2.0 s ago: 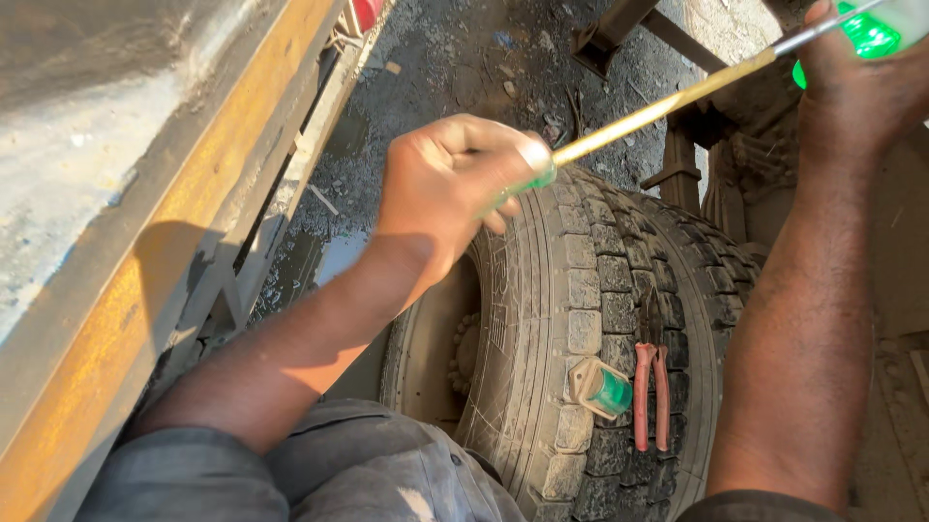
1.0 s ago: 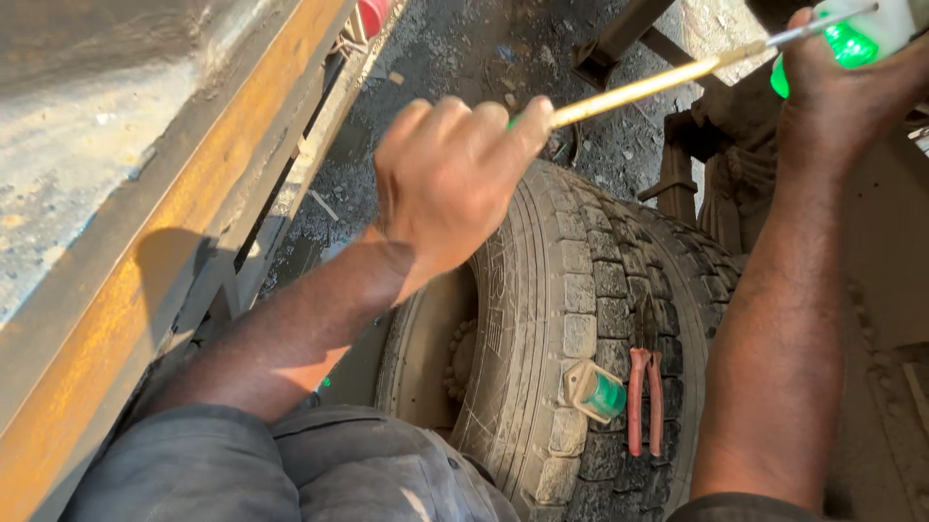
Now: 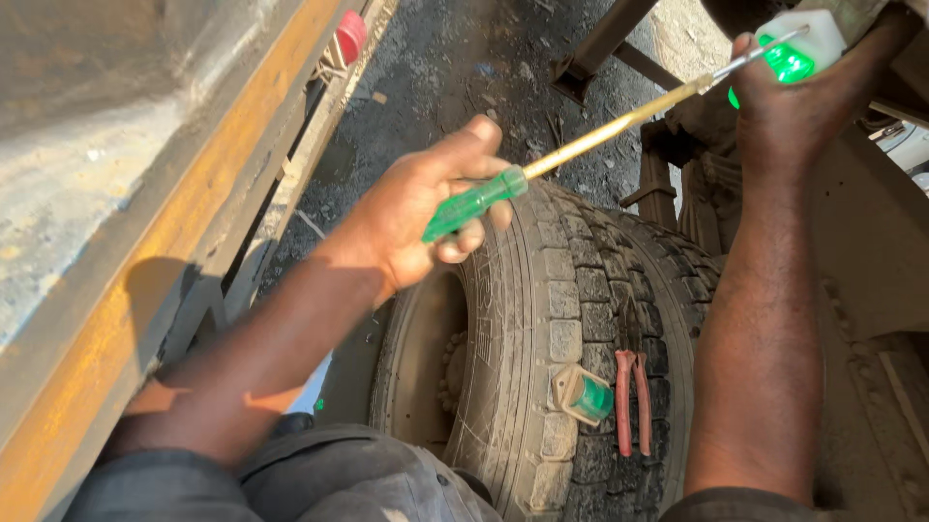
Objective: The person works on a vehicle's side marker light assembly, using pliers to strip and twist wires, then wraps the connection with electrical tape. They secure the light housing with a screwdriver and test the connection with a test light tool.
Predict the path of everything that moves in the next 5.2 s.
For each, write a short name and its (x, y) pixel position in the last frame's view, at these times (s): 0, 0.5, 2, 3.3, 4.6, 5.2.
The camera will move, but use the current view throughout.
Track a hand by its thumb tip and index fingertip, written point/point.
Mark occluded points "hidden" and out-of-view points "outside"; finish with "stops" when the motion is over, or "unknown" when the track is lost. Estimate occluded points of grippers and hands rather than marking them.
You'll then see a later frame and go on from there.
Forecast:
long screwdriver with green handle and yellow shaft: (617, 128) (642, 132) (619, 109) (643, 107) (409, 152) (521, 140)
left hand: (534, 163)/(537, 162) (533, 181)/(529, 163) (518, 154)/(511, 120) (524, 191)/(523, 144) (374, 220)/(366, 200) (426, 226)/(418, 184)
right hand: (752, 79)/(891, 23) (762, 80)/(897, 21) (756, 95)/(889, 30) (772, 76)/(906, 20) outside (741, 85)/(733, 74)

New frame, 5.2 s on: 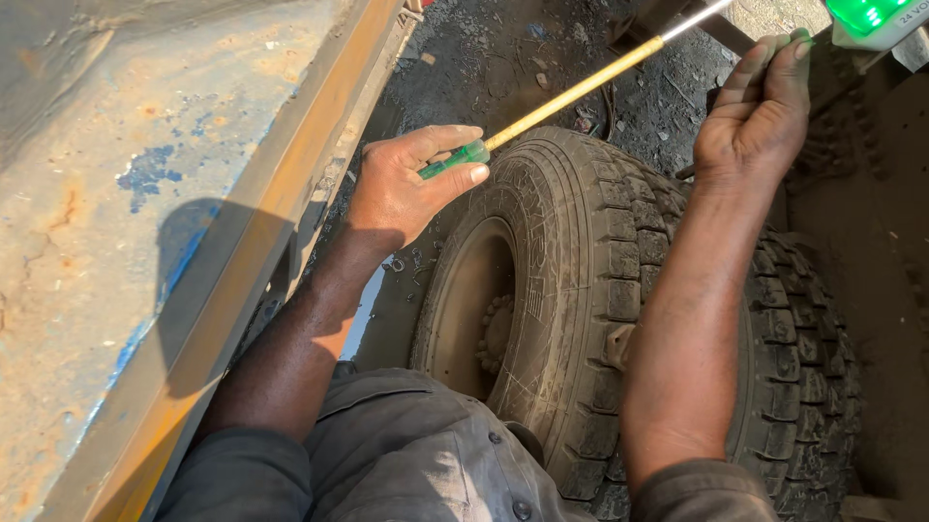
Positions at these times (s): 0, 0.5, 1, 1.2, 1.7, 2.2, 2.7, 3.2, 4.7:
long screwdriver with green handle and yellow shaft: (581, 90) (608, 102) (642, 103) (651, 105) (659, 100) (669, 114) (652, 115) stops
left hand: (482, 178)/(474, 137) (508, 176)/(505, 132) (536, 172)/(543, 127) (539, 159)/(560, 132) (555, 153)/(563, 122) (569, 163)/(566, 133) (556, 138)/(564, 155) (581, 140)/(573, 115) (565, 135)/(561, 151)
right hand: (809, 35)/(800, 25) (827, 51)/(815, 26) (832, 55)/(824, 27) (837, 55)/(826, 29) (846, 57)/(832, 32) (821, 46)/(921, 46) (837, 35)/(907, 30) (837, 44)/(890, 35) (865, 20)/outside

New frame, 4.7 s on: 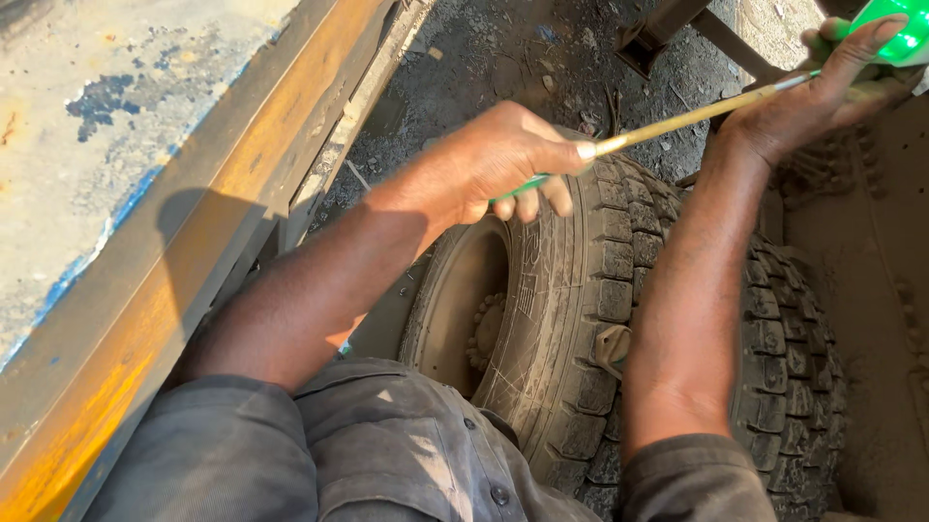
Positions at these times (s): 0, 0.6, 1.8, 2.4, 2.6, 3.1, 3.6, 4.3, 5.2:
long screwdriver with green handle and yellow shaft: (660, 129) (672, 92) (685, 91) (669, 114) (658, 115) (672, 107) (672, 96) (668, 123) (678, 133)
left hand: (571, 140)/(566, 156) (588, 127)/(594, 92) (597, 129)/(596, 98) (579, 144)/(567, 148) (575, 119)/(572, 134) (580, 138)/(576, 122) (616, 141)/(588, 122) (592, 139)/(583, 150) (596, 137)/(591, 126)
right hand: (878, 48)/(914, 26) (874, 44)/(915, 20) (866, 53)/(909, 29) (874, 52)/(881, 27) (877, 50)/(859, 38) (876, 50)/(867, 26) (871, 54)/(860, 29) (876, 53)/(891, 23) (881, 58)/(921, 36)

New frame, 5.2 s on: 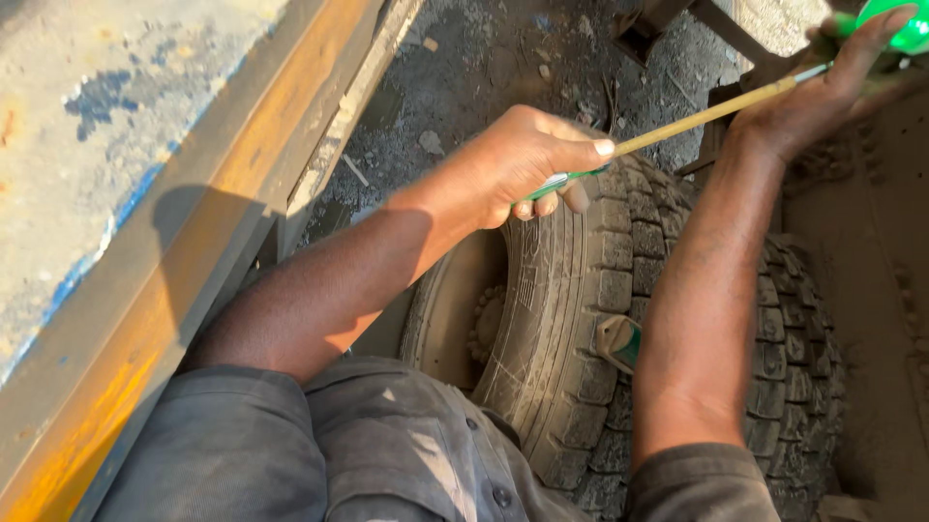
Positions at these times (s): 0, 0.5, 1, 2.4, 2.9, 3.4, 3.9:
long screwdriver with green handle and yellow shaft: (682, 125) (683, 96) (680, 107) (725, 87) (708, 110) (703, 104) (624, 125)
left hand: (600, 128)/(595, 118) (587, 122)/(586, 111) (587, 134)/(587, 113) (617, 131)/(621, 100) (637, 130)/(635, 110) (612, 118)/(603, 101) (593, 165)/(585, 134)
right hand: (883, 50)/(923, 27) (867, 56)/(916, 39) (868, 55)/outside unknown

